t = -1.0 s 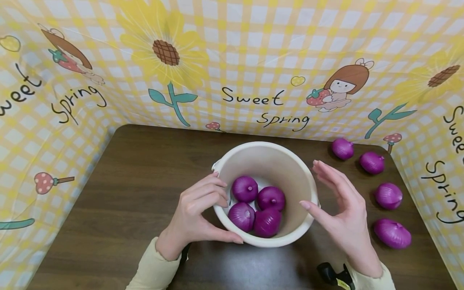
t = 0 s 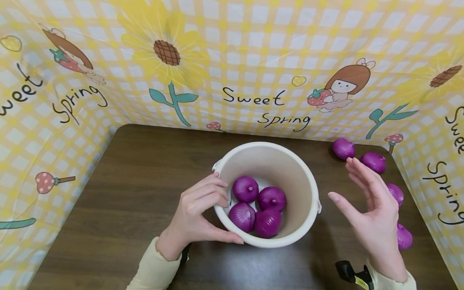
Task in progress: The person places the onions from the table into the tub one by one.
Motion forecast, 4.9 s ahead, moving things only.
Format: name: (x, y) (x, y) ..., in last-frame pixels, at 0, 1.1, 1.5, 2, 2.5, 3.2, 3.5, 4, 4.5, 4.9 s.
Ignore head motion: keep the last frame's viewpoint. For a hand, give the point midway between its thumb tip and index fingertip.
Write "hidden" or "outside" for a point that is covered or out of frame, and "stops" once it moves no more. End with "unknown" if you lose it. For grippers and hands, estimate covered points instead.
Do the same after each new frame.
right hand: (331, 176) (345, 174) (348, 175) (354, 178) (360, 181) (379, 181) (385, 182) (391, 185) (396, 189) (395, 194)

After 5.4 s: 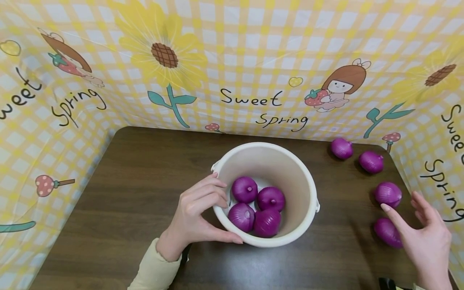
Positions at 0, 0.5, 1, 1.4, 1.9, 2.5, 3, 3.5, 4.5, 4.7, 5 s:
purple onion: (389, 233) (389, 233) (389, 233) (389, 233) (389, 233) (392, 231) (391, 230) (389, 227) (385, 222) (384, 221) (381, 218)
right hand: (390, 198) (388, 204) (389, 209) (385, 214) (381, 219) (378, 221) (377, 220) (374, 218) (369, 212) (368, 211) (366, 209)

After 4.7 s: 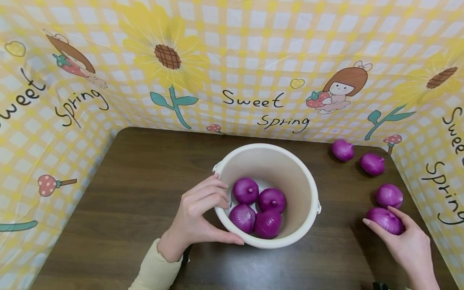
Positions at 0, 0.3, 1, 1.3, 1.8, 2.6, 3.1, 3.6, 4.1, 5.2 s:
purple onion: (385, 222) (382, 219) (378, 216) (376, 213) (365, 207) (361, 203) (359, 202) (360, 198) (358, 193) (349, 182)
right hand: (369, 213) (367, 210) (362, 206) (358, 203) (348, 197) (344, 193) (342, 192) (342, 189) (340, 185) (332, 176)

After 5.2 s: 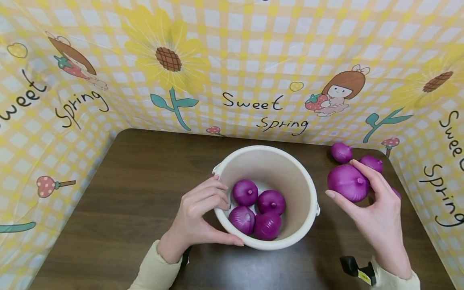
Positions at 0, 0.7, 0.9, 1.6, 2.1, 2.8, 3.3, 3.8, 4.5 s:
purple onion: (348, 184) (343, 176) (342, 174) (334, 165) (325, 163) (301, 171) (291, 178) (284, 185) (262, 182)
right hand: (330, 178) (324, 170) (324, 168) (316, 161) (306, 160) (284, 168) (274, 176) (266, 183) (272, 179)

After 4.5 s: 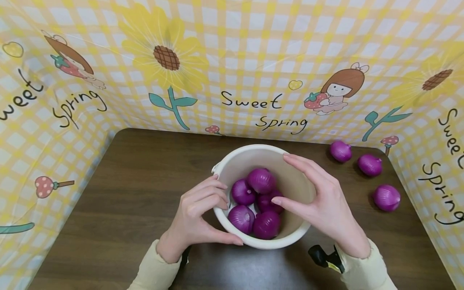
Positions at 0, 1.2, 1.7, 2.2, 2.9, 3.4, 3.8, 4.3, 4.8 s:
right hand: (271, 179) (298, 171) (314, 168) (325, 165) (338, 164) (356, 167) (364, 168) (374, 170) (383, 175)

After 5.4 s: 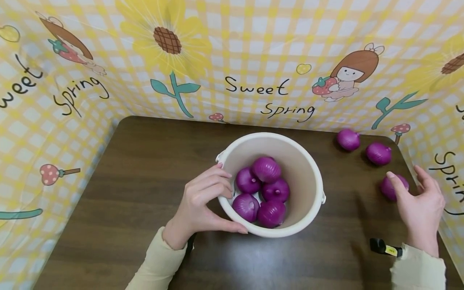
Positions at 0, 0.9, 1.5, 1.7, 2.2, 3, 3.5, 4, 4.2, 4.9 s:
purple onion: (394, 188) (394, 188) (394, 188) (394, 188) (397, 187) (398, 186) (398, 182) (395, 178) (393, 175) (378, 168)
right hand: (394, 170) (392, 180) (391, 182) (390, 182) (390, 182) (390, 181) (389, 178) (385, 173) (384, 171) (369, 164)

